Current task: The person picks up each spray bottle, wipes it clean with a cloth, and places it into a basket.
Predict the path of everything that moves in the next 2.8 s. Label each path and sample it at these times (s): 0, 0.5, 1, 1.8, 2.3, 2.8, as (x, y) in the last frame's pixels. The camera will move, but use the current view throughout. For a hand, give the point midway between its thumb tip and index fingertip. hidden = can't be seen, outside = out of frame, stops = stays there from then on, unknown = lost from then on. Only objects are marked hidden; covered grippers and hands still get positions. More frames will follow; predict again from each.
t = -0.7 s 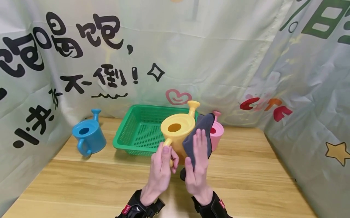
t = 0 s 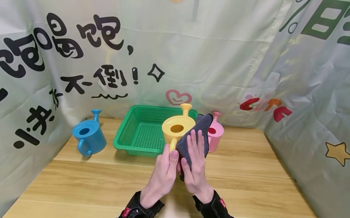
yellow watering can: (178, 136) (178, 136) (184, 138) (187, 139) (184, 138) (190, 141)
dark gray cloth: (195, 137) (196, 138) (202, 144) (206, 144) (200, 141) (208, 148)
left hand: (181, 154) (183, 152) (187, 160) (190, 163) (189, 162) (193, 169)
right hand: (189, 148) (188, 150) (208, 138) (212, 137) (200, 146) (218, 133)

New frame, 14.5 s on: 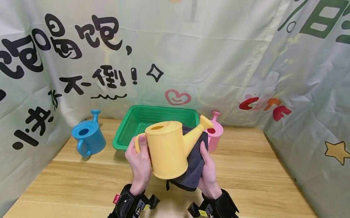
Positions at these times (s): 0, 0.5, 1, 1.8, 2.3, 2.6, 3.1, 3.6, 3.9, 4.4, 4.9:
yellow watering can: (167, 150) (170, 144) (177, 144) (179, 143) (176, 134) (175, 134) (176, 135) (181, 138) stops
dark gray cloth: (194, 163) (197, 156) (201, 146) (196, 143) (196, 140) (195, 140) (196, 142) (198, 145) (204, 146) (199, 144) (200, 148)
left hand: (149, 136) (149, 143) (164, 149) (170, 153) (173, 152) (175, 151) (178, 152) (182, 158) (183, 161) (182, 157) (183, 161)
right hand: (200, 137) (202, 140) (204, 139) (196, 144) (180, 153) (179, 154) (182, 155) (200, 145) (206, 143) (190, 152) (203, 144)

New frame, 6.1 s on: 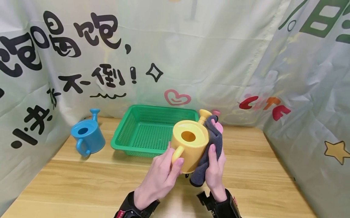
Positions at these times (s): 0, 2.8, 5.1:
yellow watering can: (189, 146) (184, 170) (174, 153)
dark gray cloth: (209, 150) hidden (198, 167)
left hand: (184, 162) (171, 144) (155, 138)

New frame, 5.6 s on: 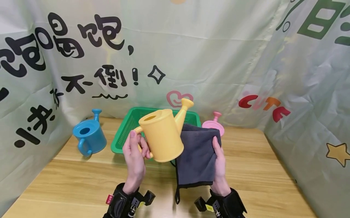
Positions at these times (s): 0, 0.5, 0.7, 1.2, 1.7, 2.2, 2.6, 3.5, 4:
yellow watering can: (162, 136) (153, 128) (149, 127) (142, 127) (139, 130) (141, 135) stops
dark gray cloth: (196, 157) (198, 154) (200, 154) (201, 153) stops
left hand: (141, 136) (137, 133) (138, 132) (140, 131) (139, 133) (144, 136) (137, 142) (138, 142) (120, 137)
right hand: (214, 138) (217, 136) (219, 133) (222, 133) stops

